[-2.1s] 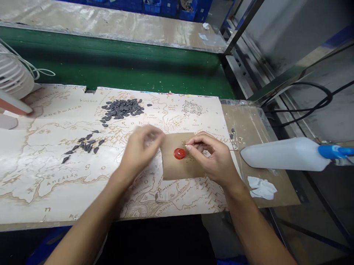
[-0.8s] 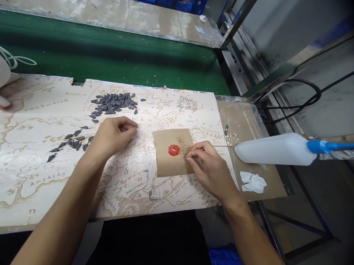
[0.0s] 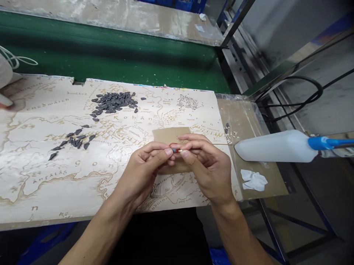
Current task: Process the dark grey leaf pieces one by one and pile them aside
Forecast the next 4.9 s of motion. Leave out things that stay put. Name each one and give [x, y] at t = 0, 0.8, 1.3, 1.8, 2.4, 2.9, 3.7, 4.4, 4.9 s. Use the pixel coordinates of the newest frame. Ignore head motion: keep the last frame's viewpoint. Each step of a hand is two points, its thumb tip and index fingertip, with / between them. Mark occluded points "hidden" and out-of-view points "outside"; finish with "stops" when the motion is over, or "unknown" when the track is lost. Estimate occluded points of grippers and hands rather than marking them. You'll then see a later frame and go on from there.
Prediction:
dark grey leaf piece: [174, 150] [176, 150] [147, 138] [95, 137] stops
tiny white pin: hidden hidden hidden hidden hidden [172, 128] [172, 136] [185, 135] [178, 148]
left hand: [178, 150]/[172, 150] [179, 151]/[171, 149] [148, 139]/[143, 138] [93, 138]/[92, 140] [145, 138]/[146, 136] [167, 131]/[169, 124] [173, 138]/[172, 140] [144, 119]/[144, 116] [134, 121]/[136, 118]
right hand: [181, 150]/[181, 151] [178, 149]/[178, 150] [191, 127]/[187, 126] [182, 108]/[177, 109] [183, 117]/[178, 121] [172, 125]/[181, 120] [169, 137]/[181, 131] [185, 135]/[195, 133] [183, 149]/[185, 153]

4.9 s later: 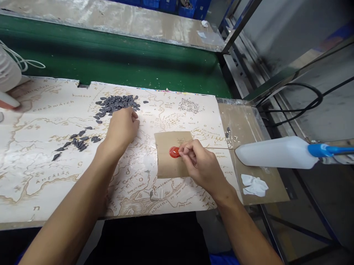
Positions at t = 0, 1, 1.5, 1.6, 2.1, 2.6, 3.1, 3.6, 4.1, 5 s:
dark grey leaf piece: hidden [154, 140] [176, 157] [176, 157] [177, 158] [177, 158] [175, 155] [126, 139] [101, 134] [97, 138]
tiny white pin: [179, 152] [191, 157] [182, 156] [180, 156] [179, 157] [179, 157] [179, 154] [129, 140] hidden hidden
left hand: [136, 124]/[139, 121] [158, 144]/[153, 141] [179, 159]/[178, 154] [180, 159]/[178, 155] [182, 160]/[178, 157] [182, 160]/[176, 157] [178, 157]/[175, 154] [127, 142]/[125, 140] [107, 139]/[112, 137] [182, 142]/[178, 144]
right hand: [184, 153]/[186, 156] [193, 156]/[204, 158] [183, 153]/[202, 149] [182, 154]/[200, 150] [181, 156]/[198, 156] [179, 155]/[200, 157] [182, 151]/[198, 150] [197, 124]/[201, 121] [187, 123]/[183, 126] [177, 141]/[178, 139]

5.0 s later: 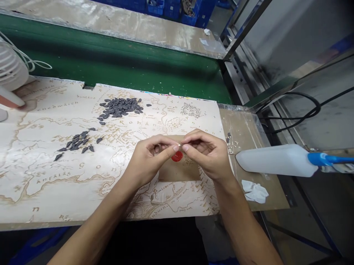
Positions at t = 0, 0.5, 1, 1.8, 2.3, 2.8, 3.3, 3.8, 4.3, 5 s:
dark grey leaf piece: hidden hidden hidden hidden hidden [177, 159] [178, 163] [179, 163] [177, 163] [190, 168]
tiny white pin: [181, 146] [184, 148] [182, 156] [187, 164] [195, 161] [190, 161] [182, 162] [181, 163] [180, 163] [193, 167]
left hand: [185, 147]/[181, 148] [175, 144]/[173, 146] [137, 114]/[138, 113] [149, 133]/[142, 134] [158, 137]/[153, 135] [180, 161]/[180, 155] [179, 163]/[181, 162] [178, 164]/[180, 164] [178, 163]/[180, 163] [192, 170]/[191, 170]
right hand: [180, 146]/[181, 143] [183, 146]/[186, 149] [186, 154]/[184, 158] [190, 163]/[188, 166] [196, 159]/[197, 163] [189, 159]/[190, 162] [180, 160]/[182, 164] [181, 161]/[182, 165] [180, 162]/[180, 165] [251, 182]/[255, 178]

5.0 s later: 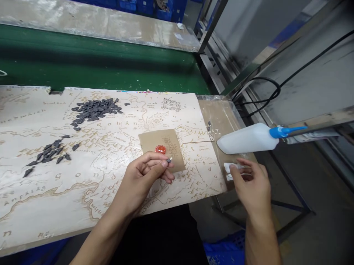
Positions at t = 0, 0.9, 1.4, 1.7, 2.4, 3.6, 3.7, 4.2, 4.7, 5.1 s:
crumpled white tissue: [231, 171] [186, 183] [205, 175] [235, 171] [179, 133] hidden hidden hidden hidden hidden
dark grey leaf piece: [169, 160] [176, 164] [165, 157] [91, 149] hidden hidden hidden hidden [73, 144] [73, 144]
tiny white pin: [171, 158] [180, 162] [168, 155] hidden hidden hidden hidden hidden hidden hidden
tiny white pin: hidden hidden hidden hidden hidden hidden hidden hidden [147, 132] [159, 148]
left hand: [170, 161]/[170, 161] [178, 164]/[176, 163] [165, 158]/[164, 156] [90, 150]/[92, 150] [105, 118]/[103, 114] [97, 123]/[101, 122] [96, 123]/[98, 123] [95, 123]/[98, 125] [146, 135]/[150, 132] [156, 148]/[159, 149]
right hand: [230, 164]/[234, 159] [179, 165]/[188, 167] [208, 161]/[214, 163] [237, 165]/[241, 165] [184, 131]/[181, 129] [167, 115]/[162, 114] [165, 115]/[161, 116] [162, 120]/[160, 123] [142, 133]/[151, 138] [155, 144]/[159, 149]

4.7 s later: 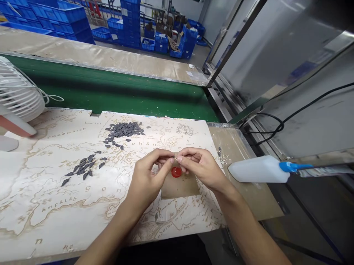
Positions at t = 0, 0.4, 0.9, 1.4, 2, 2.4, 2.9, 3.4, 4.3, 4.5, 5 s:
dark grey leaf piece: hidden hidden hidden [176, 187] [167, 190] [168, 186] [181, 189] [182, 191] [182, 197] stops
tiny white pin: [175, 157] [184, 172] [192, 182] [191, 174] [182, 172] [188, 177] [187, 189] [184, 191] [184, 195] [182, 196] [186, 196]
left hand: [173, 159]/[176, 157] [181, 172]/[184, 173] [197, 182]/[189, 185] [183, 190]/[177, 181] [168, 186]/[165, 187] [169, 186]/[170, 184] [181, 187]/[181, 187] [182, 190]/[182, 191] [183, 194]/[182, 196] stops
right hand: [173, 158]/[176, 162] [184, 169]/[183, 173] [191, 183]/[190, 179] [192, 172]/[191, 174] [184, 171]/[181, 173] [190, 175]/[188, 176] [189, 188]/[189, 190] [185, 189]/[184, 191] [184, 194]/[183, 195] [182, 196]/[183, 197] [202, 190]/[199, 187]

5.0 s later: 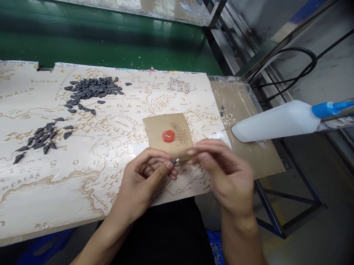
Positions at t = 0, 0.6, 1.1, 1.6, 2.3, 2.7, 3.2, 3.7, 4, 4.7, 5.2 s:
crumpled white tissue: [220, 138] [183, 160] [184, 157] [181, 158] [178, 157] [219, 157] [251, 157] stops
dark grey leaf piece: [174, 161] [171, 156] [169, 151] [166, 148] [168, 148] [80, 138] [72, 132] [65, 127] stops
dark grey leaf piece: hidden hidden hidden hidden hidden hidden hidden hidden [106, 98] [170, 133] [170, 142]
tiny white pin: [178, 160] [174, 154] [172, 149] [168, 145] [170, 146] hidden hidden hidden hidden hidden hidden
tiny white pin: hidden hidden hidden hidden hidden hidden hidden hidden [183, 84] [172, 132] [173, 141]
left hand: [175, 160]/[172, 159] [174, 151]/[172, 149] [167, 152]/[164, 149] [168, 149]/[164, 147] [168, 149]/[164, 148] [81, 140]/[81, 140] [84, 116]/[81, 108] [105, 92]/[110, 93] [112, 97]/[116, 99] [176, 129]/[174, 135] [178, 144]/[172, 143]
right hand: [199, 150]/[195, 147] [178, 155]/[191, 150] [176, 154]/[186, 150] [172, 152]/[187, 154] [175, 150]/[185, 154] unknown

